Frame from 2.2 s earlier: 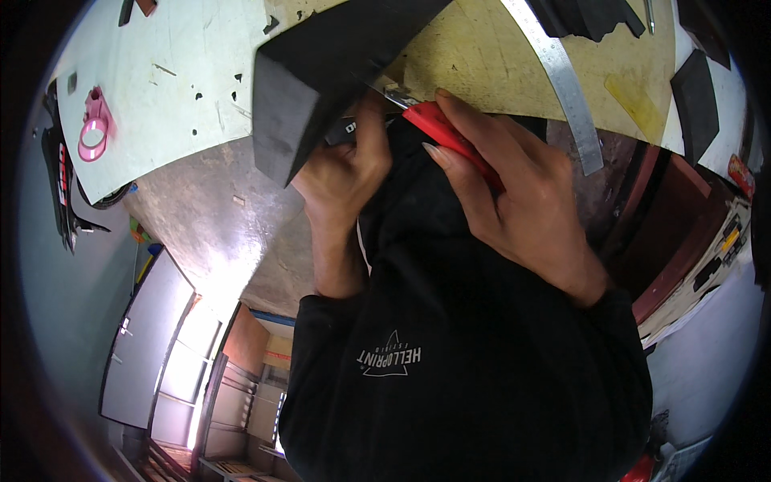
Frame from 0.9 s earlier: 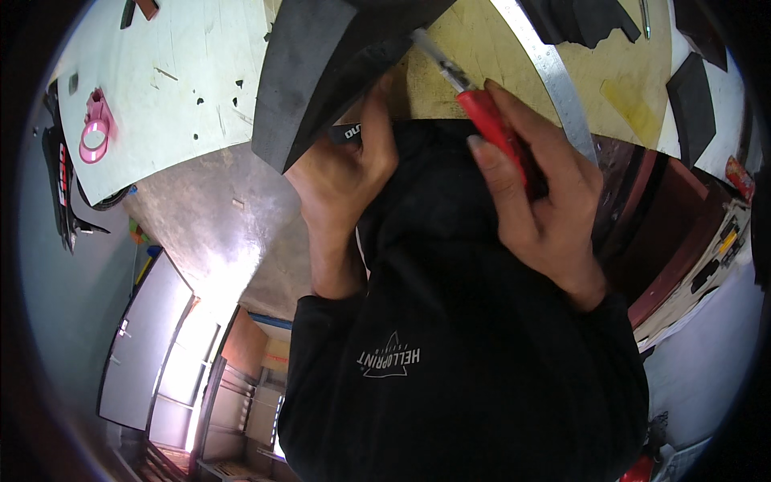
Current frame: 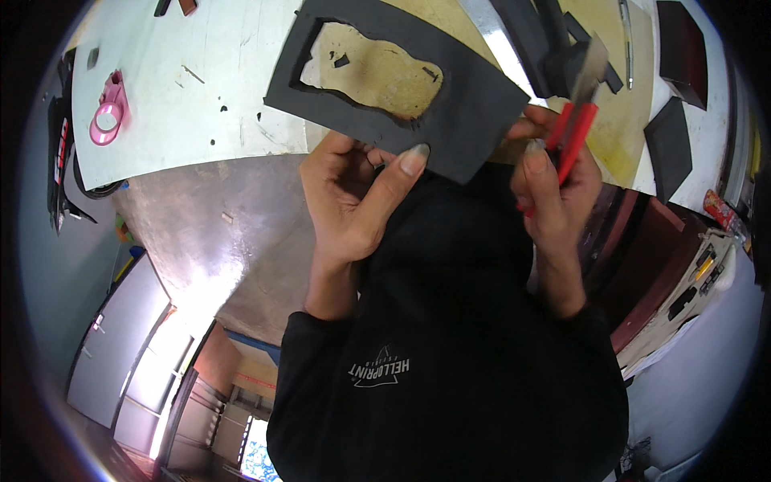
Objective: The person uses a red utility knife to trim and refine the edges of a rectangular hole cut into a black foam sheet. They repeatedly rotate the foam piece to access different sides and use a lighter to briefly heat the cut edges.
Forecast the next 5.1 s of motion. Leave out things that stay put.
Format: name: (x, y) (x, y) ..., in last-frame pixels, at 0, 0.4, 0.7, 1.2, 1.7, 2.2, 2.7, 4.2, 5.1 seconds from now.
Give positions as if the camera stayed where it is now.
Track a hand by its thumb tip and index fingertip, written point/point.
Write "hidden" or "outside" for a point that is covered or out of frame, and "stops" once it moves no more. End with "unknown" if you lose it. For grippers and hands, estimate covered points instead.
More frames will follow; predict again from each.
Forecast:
black foam sheet with cut-out hole: (398, 90) (416, 92) (418, 122) (411, 147) (453, 89) (363, 106) (389, 103) (431, 163) (401, 175)
red utility knife: (570, 135) (565, 130) (548, 158) (524, 176) (587, 147) (518, 225) (538, 126) (575, 92) (509, 196)
left hand: (415, 157)/(401, 123) (405, 169)/(325, 155) (420, 163)/(417, 140) (420, 178)/(411, 177) (404, 200)/(386, 207) (360, 150)/(363, 92) (381, 140)/(385, 97) (324, 163)/(349, 118) (347, 158)/(335, 145)
right hand: (514, 150)/(523, 117) (489, 152)/(512, 117) (472, 173)/(502, 131) (468, 190)/(486, 155) (529, 148)/(538, 125) (454, 211)/(493, 164) (481, 138)/(487, 116) (517, 118)/(518, 87) (450, 207)/(472, 158)

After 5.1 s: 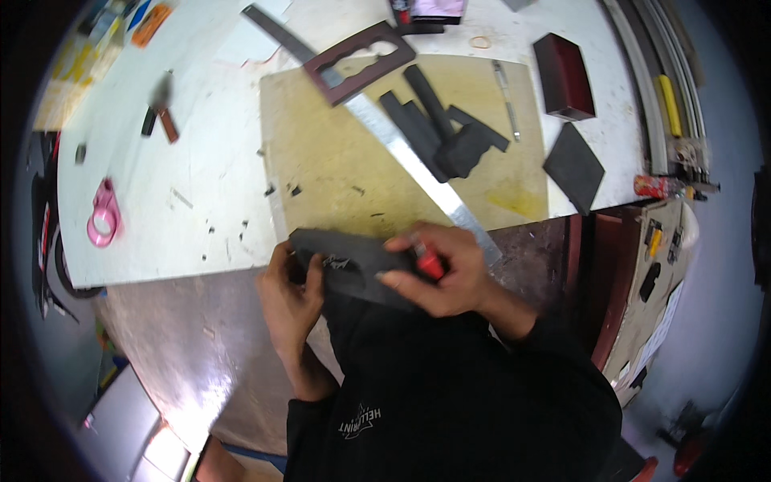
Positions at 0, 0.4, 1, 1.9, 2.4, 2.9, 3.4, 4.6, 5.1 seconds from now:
black foam sheet with cut-out hole: (355, 265) (342, 265) (317, 201) (352, 172) (415, 276) (385, 283) (391, 270) (407, 285) (406, 286)
red utility knife: (428, 260) (401, 242) (550, 172) stops
yellow lighter: (655, 241) (655, 241) (655, 241) hidden hidden hidden hidden (407, 263) (410, 258)
left hand: (315, 260)/(305, 251) (312, 257)/(309, 248) (292, 252)/(243, 221) (328, 249)/(263, 204) (323, 258)/(334, 233) (321, 242)/(320, 224) (356, 277)/(337, 237) (366, 285)/(363, 246) (366, 282)/(364, 245)
right hand: (390, 278)/(396, 242) (389, 265)/(397, 222) (606, 185)/(622, 187) (673, 226)/(676, 225) (438, 233)/(432, 244) (416, 251)/(388, 255) (418, 232)/(400, 254) (400, 251)/(386, 254) (406, 239)/(389, 250)

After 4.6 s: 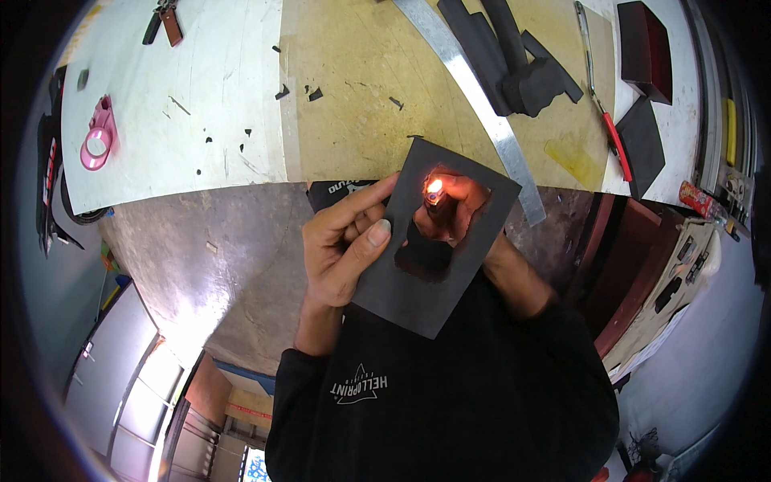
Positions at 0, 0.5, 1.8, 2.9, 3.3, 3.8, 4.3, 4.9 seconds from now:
yellow lighter: (435, 202) (440, 198) (429, 210) (432, 214) (425, 248) (420, 244) (439, 183) (448, 173)
left hand: (384, 227)/(387, 175) (384, 224)/(388, 174) (378, 212)/(387, 173) (379, 208)/(390, 168) (383, 209)/(391, 164) (382, 211)/(392, 166) (382, 209)/(388, 164) (388, 213)/(390, 165)
right hand: (431, 188)/(413, 188) (441, 176)/(417, 184) (436, 184)/(418, 206) (433, 204)/(419, 219) (428, 229)/(414, 230) (421, 226)/(418, 248) (454, 166)/(425, 182) (454, 161)/(422, 179)

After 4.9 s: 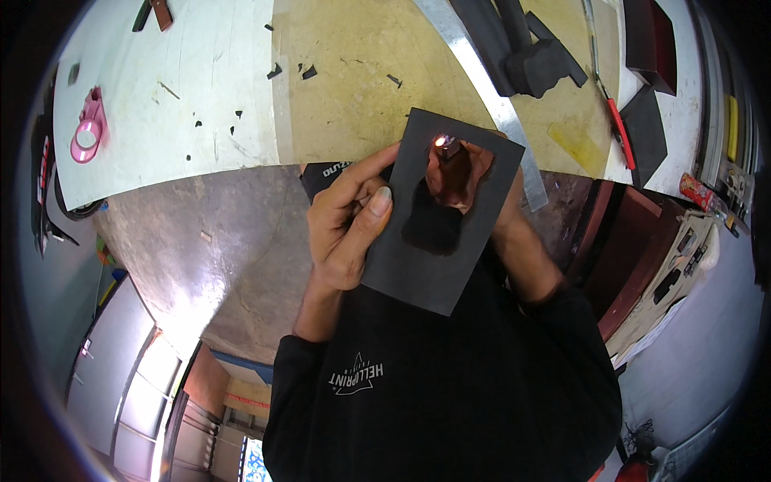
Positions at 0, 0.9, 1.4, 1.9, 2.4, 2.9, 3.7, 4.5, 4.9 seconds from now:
black foam sheet with cut-out hole: (442, 211) (442, 209) (441, 216) (374, 194) (373, 193) (350, 178) (430, 211) (414, 174) (412, 156)
yellow lighter: (449, 153) (443, 155) (433, 186) (485, 195) (454, 198) (449, 206) hidden (507, 188) (537, 162)
left hand: (386, 195)/(388, 145) (383, 189)/(386, 141) (384, 195)/(387, 146) (342, 181)/(401, 164) (352, 181)/(397, 167) (345, 171)/(388, 188) (378, 175)/(395, 138) (380, 182)/(328, 118) (368, 186)/(317, 124)
right hand: (455, 142)/(422, 160) (461, 142)/(423, 152) (439, 173)/(422, 164) (443, 191)/(452, 146) (443, 196)/(425, 143) (446, 195)/(424, 148) (443, 193)/(434, 147) (459, 210)/(461, 150) (504, 178)/(497, 129)

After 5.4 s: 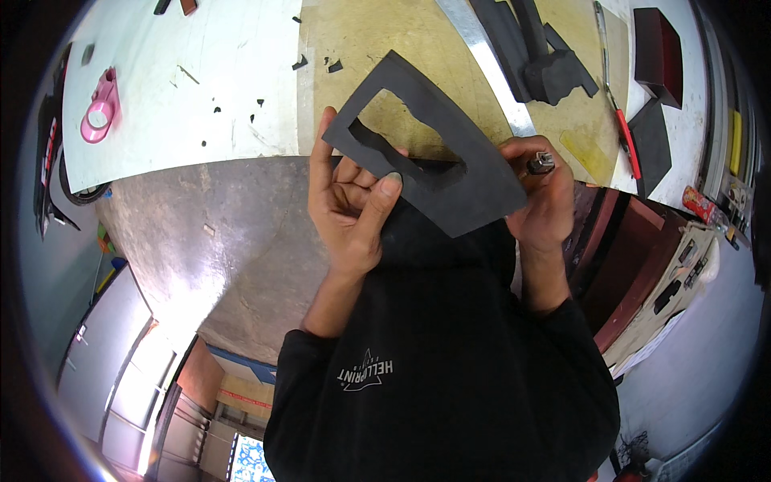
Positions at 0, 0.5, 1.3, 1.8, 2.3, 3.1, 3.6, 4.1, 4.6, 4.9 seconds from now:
black foam sheet with cut-out hole: (422, 145) (384, 165) (355, 190) (362, 197) (366, 196) (352, 193) (339, 192) (342, 191) (346, 195) (347, 197)
red utility knife: (626, 139) (626, 139) (645, 139) (484, 177) (459, 161) (457, 160) (459, 156) (465, 157) stops
yellow lighter: (541, 164) (579, 111) (574, 128) stops
left hand: (392, 178)/(330, 117) (337, 166)/(344, 128) (340, 170)/(389, 127) (365, 175)/(404, 137) (359, 180)/(404, 142) (357, 176)/(390, 140) (331, 209)/(375, 128) (318, 163)/(378, 137) (336, 170)/(381, 142) (341, 163)/(381, 146)
right hand: (541, 161)/(508, 146) (566, 113)/(582, 94) (628, 142)/(634, 132) (497, 190)/(484, 154) (478, 183)/(454, 146) (465, 176)/(434, 143) (468, 173)/(439, 144) (472, 174)/(445, 142) (468, 177)/(441, 146) (469, 179)/(445, 150)

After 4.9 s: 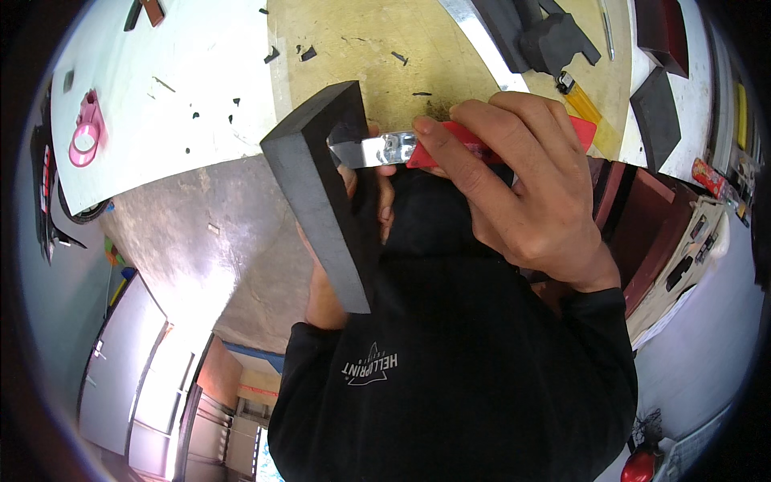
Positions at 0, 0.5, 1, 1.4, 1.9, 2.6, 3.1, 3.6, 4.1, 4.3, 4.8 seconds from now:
black foam sheet with cut-out hole: (334, 190) (337, 191) (337, 191) (341, 192) (328, 195) (352, 190) (354, 190) (397, 162) (398, 152) (403, 153) (399, 162)
red utility knife: (458, 143) (458, 146) (450, 147) (453, 148) (507, 123) (544, 133) (474, 87) (478, 98) stops
yellow lighter: (579, 98) (579, 98) (579, 98) (579, 98) (579, 98) (579, 98) (579, 98) (579, 98) (591, 102) (579, 120) (504, 142)
left hand: (323, 155)/(366, 132) (329, 167)/(367, 138) (312, 180)/(368, 145) (353, 183)/(364, 144) (323, 186)/(376, 122) (356, 173)/(401, 146) (346, 163)/(386, 119) (351, 166)/(328, 131) (358, 163)/(326, 127) (364, 167)/(329, 127) (361, 185)/(317, 139)
right hand: (464, 162)/(431, 132) (463, 165)/(433, 132) (458, 171)/(424, 137) (460, 171)/(426, 137) (496, 137)/(503, 91) (459, 105)/(462, 103) (472, 107)/(481, 66) (502, 113)/(522, 80) (588, 110)/(596, 89) (590, 132)/(570, 100) (518, 110)/(483, 154)

